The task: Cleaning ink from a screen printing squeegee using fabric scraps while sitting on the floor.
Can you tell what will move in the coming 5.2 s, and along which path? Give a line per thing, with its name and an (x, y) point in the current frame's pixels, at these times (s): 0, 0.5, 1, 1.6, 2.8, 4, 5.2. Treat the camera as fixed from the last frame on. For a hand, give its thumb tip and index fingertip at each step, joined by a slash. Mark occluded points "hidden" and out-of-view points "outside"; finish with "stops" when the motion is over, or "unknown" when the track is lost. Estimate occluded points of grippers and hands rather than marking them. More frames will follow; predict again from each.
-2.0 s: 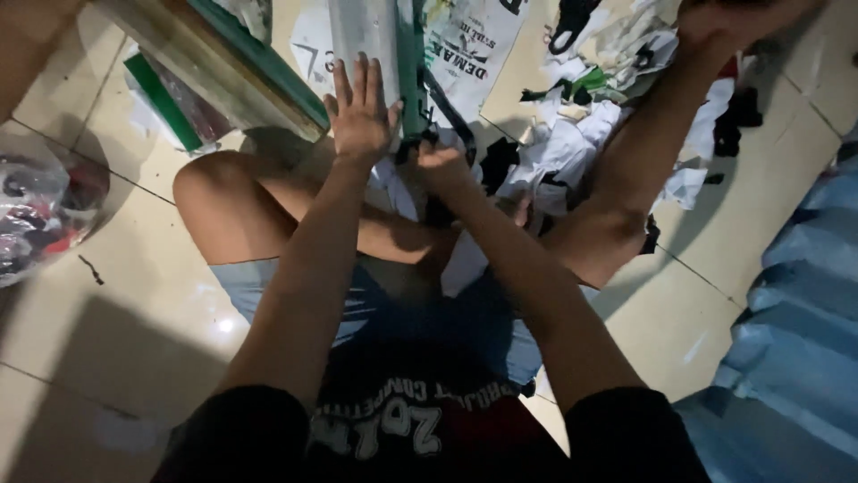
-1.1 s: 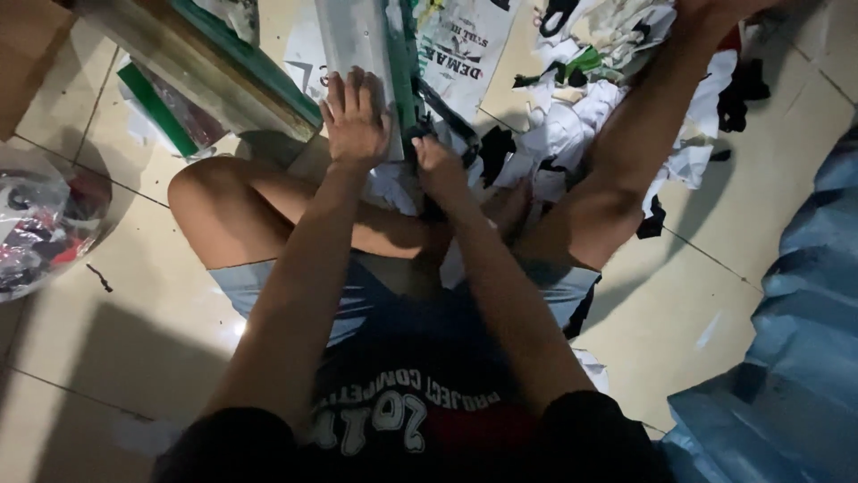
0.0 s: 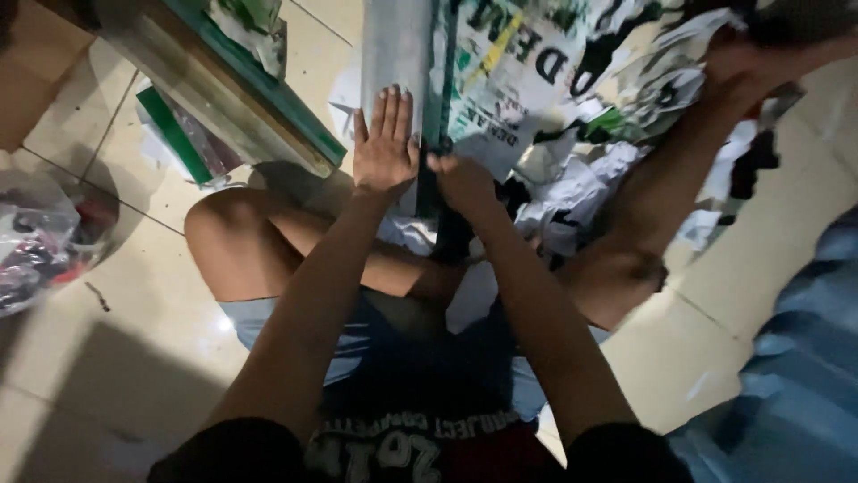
long aluminium squeegee with green blade: (402, 83) (416, 86) (408, 86) (399, 85) (394, 81) (410, 62) (410, 62)
dark ink-stained fabric scrap: (437, 150) (474, 131) (454, 104) outside (492, 121) (442, 170) (426, 175)
left hand: (415, 139)/(405, 95) (423, 142)/(413, 99) (421, 141)/(411, 100) (422, 139)/(413, 98) (411, 133)/(391, 99) (448, 160)/(449, 157) (419, 161)/(420, 157)
right hand: (432, 165)/(442, 174) (478, 127)/(450, 138) (455, 97)/(456, 86) outside (502, 119)/(503, 120) (444, 164)/(452, 161) (456, 163)/(458, 168)

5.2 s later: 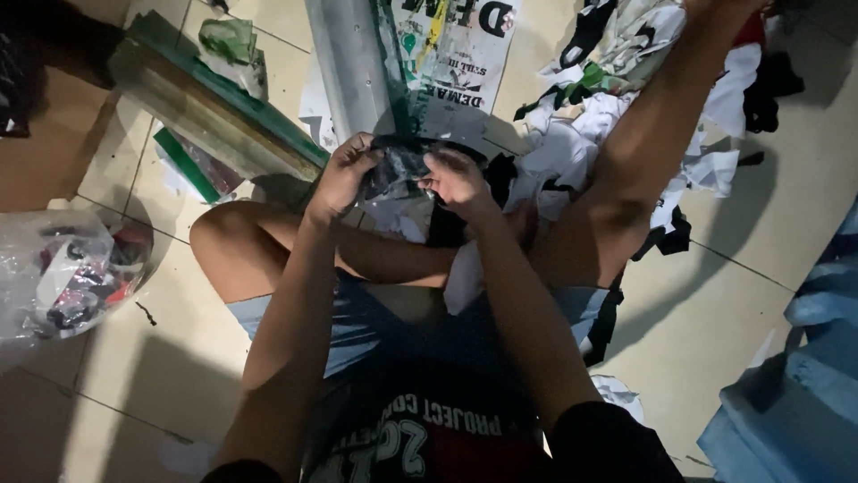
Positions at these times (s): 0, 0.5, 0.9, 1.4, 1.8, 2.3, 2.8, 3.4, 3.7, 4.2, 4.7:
long aluminium squeegee with green blade: (355, 70) (355, 70) (355, 70) (355, 70) (355, 70) (355, 70) (355, 70) (355, 70) (355, 70) (360, 100) (364, 103)
dark ink-stained fabric scrap: (397, 168) (403, 164) (406, 169) (394, 166) (396, 148) (389, 145) (386, 156) (383, 163) (392, 167) (471, 117) (439, 132)
left hand: (382, 154)/(383, 151) (396, 162)/(386, 143) (390, 159)/(389, 148) (396, 149)/(404, 130) (377, 141)/(383, 118) (373, 145)/(378, 122) (362, 140)/(370, 128) (366, 142)/(378, 150) (365, 145)/(373, 140) (382, 159)/(356, 126) (368, 147)/(355, 113)
right hand: (428, 153)/(433, 158) (434, 148)/(436, 147) (427, 146)/(427, 149) (414, 157)/(398, 149) (432, 153)/(429, 146) (403, 148)/(404, 127) (423, 149)/(418, 136) (389, 156)/(399, 147) (411, 144)/(403, 133) (478, 109)/(483, 96) (440, 135)/(428, 123)

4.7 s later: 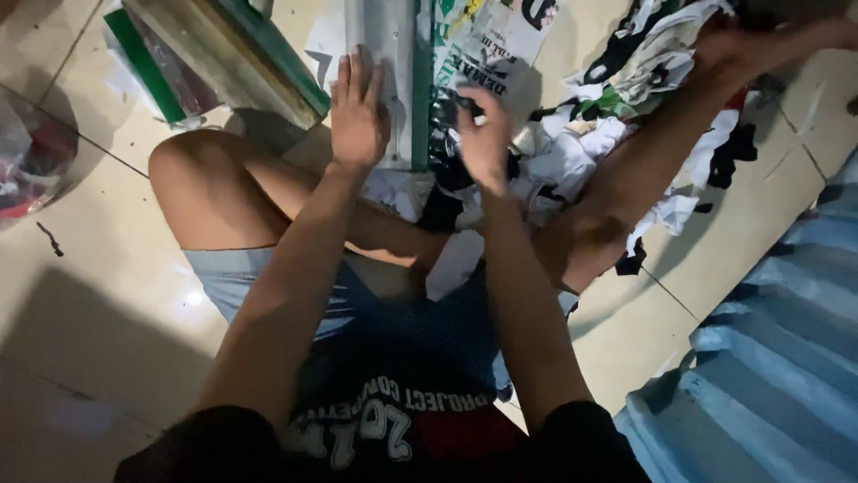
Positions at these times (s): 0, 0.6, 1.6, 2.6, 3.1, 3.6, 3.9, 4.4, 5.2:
long aluminium squeegee with green blade: (389, 51) (384, 49) (385, 34) (386, 45) (394, 33) (400, 27) (402, 26) (412, 16) outside
dark ink-stained fabric scrap: (465, 107) (411, 79) (400, 111) (397, 35) (417, 169) (405, 191) (416, 170) hidden hidden
long wooden squeegee with green blade: (228, 43) (228, 43) (228, 43) (228, 43) (228, 43) (228, 43) (206, 10) (219, 9) outside
left hand: (378, 101)/(376, 59) (391, 99)/(381, 59) (382, 95)/(372, 51) (383, 96)/(373, 56) (389, 86)/(343, 64) (385, 105)/(359, 103) (244, 37)/(203, 47) (235, 15)/(207, 22) (278, 21)/(281, 27)
right hand: (464, 110)/(457, 94) (408, 89)/(411, 69) (403, 108)/(392, 105) (401, 53)/(393, 54) (410, 177)/(414, 171) (394, 192)/(393, 197) (397, 171)/(402, 172) (391, 138)/(391, 117) (377, 84)/(371, 67)

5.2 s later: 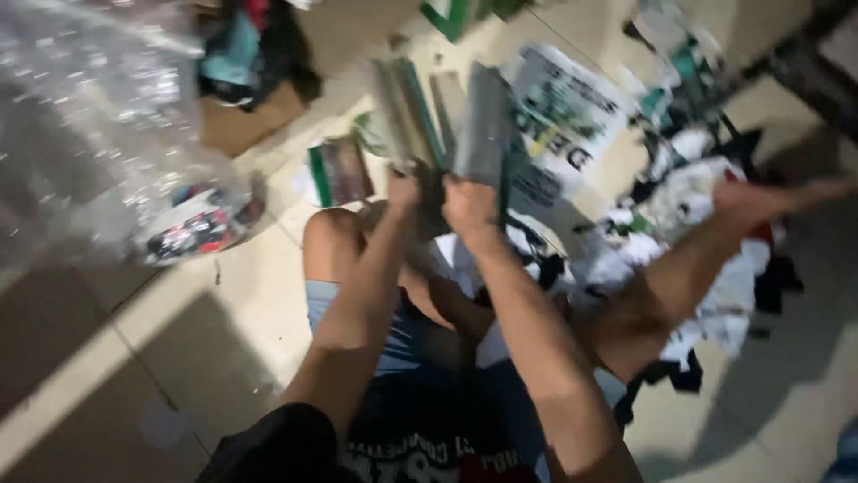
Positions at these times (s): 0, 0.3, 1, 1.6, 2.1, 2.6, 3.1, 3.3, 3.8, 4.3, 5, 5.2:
long aluminium squeegee with green blade: (484, 141) (485, 131) (467, 155) (470, 164) (465, 170) (473, 183) (469, 184) (464, 175) (467, 187) (468, 175) (465, 168) (468, 167)
dark ink-stained fabric scrap: hidden hidden hidden (460, 261) (499, 226) (487, 243) (488, 253) (467, 247) (519, 259) (485, 221) (488, 173) (486, 216)
long wooden squeegee with green blade: (406, 127) (433, 199) (454, 237) stops
left hand: (396, 164)/(398, 167) (450, 213)/(435, 216) (444, 289)/(444, 286) (453, 211)/(442, 189) (459, 203)/(449, 178) (461, 202)/(449, 180) (461, 205)/(448, 181) (459, 204)/(446, 181) (458, 213)/(456, 187) (472, 217)/(468, 189) (467, 216)/(463, 189) (462, 212)/(459, 189)
right hand: (452, 197)/(450, 187) (460, 170)/(459, 147) (428, 234)/(430, 214) (456, 267)/(470, 253) (494, 224)/(492, 212) (480, 249)/(478, 243) (479, 262)/(479, 265) (469, 254)/(462, 258) (512, 251)/(517, 249) (481, 231)/(483, 220) (482, 186)/(478, 189) (476, 224)/(476, 225)

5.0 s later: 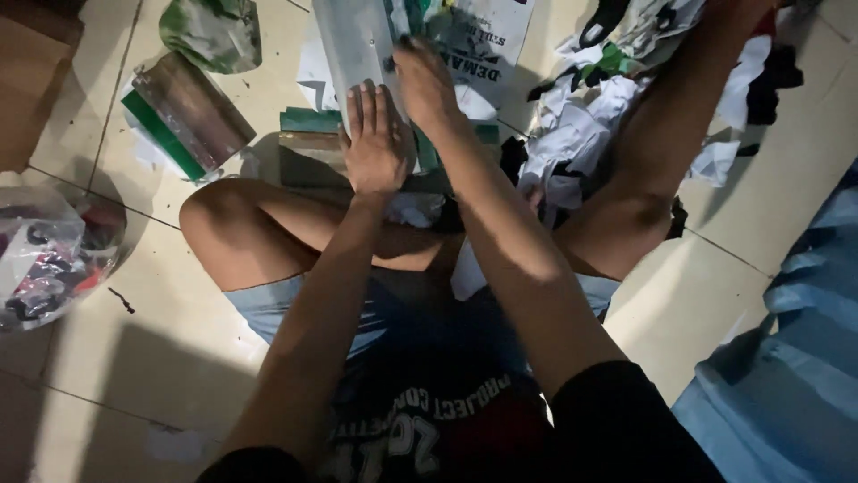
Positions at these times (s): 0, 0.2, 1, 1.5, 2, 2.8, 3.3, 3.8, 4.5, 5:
dark ink-stained fabric scrap: (404, 46) (421, 116) hidden hidden hidden hidden (405, 160) (421, 159) (444, 158) (438, 161)
left hand: (397, 127)/(378, 88) (388, 122)/(372, 87) (380, 111)/(359, 72) (374, 108)/(355, 71) (381, 110)/(360, 73) (372, 113)/(351, 76) (378, 114)/(355, 76) (382, 108)/(359, 73) (372, 92)/(330, 66) (363, 103)/(328, 73)
right hand: (402, 70)/(399, 76) (412, 132)/(412, 133) (395, 116)/(393, 115) (397, 132)/(389, 127) (394, 101)/(391, 106) (396, 141)/(392, 132) (407, 165)/(399, 164) (400, 132)/(394, 136) (433, 151)/(431, 143) (435, 155)/(430, 147)

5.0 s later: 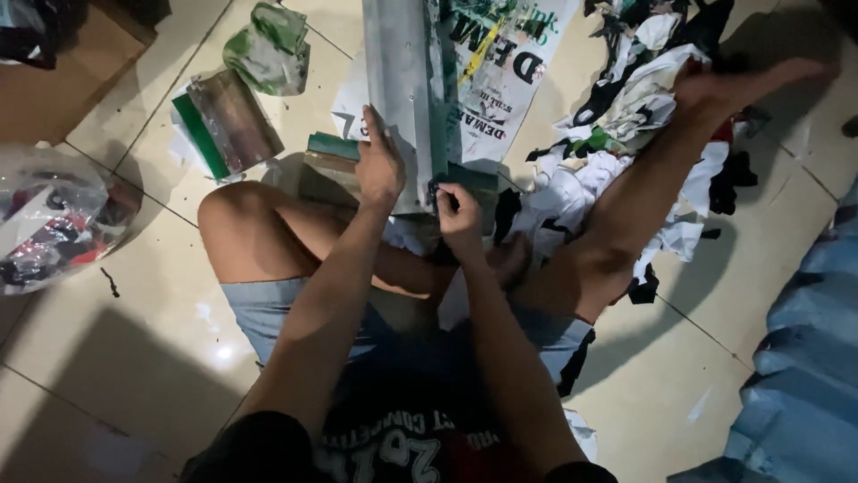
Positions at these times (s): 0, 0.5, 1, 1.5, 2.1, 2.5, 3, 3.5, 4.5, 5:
long aluminium squeegee with green blade: (405, 94) (402, 113) (402, 112) (404, 110) (402, 112) (403, 109) (404, 113) (401, 113) (407, 120) (415, 132)
dark ink-stained fabric scrap: (442, 196) (457, 175) (464, 171) (418, 190) (420, 160) (421, 171) (423, 161) (420, 116) (437, 125) (442, 175)
left hand: (386, 137)/(362, 109) (394, 151)/(372, 120) (400, 156)/(390, 116) (400, 156)/(396, 122) (403, 155)/(397, 123) (403, 154)/(396, 123) (406, 155)/(398, 122) (404, 154)/(399, 122) (409, 158)/(398, 125) (416, 156)/(396, 123)
right hand: (441, 190)/(437, 183) (461, 170)/(456, 168) (468, 165)/(465, 168) (413, 199)/(415, 201) (424, 170)/(417, 155) (419, 178)/(416, 167) (418, 175)/(416, 172) (422, 131)/(419, 126) (435, 147)/(431, 146) (440, 188)/(432, 177)

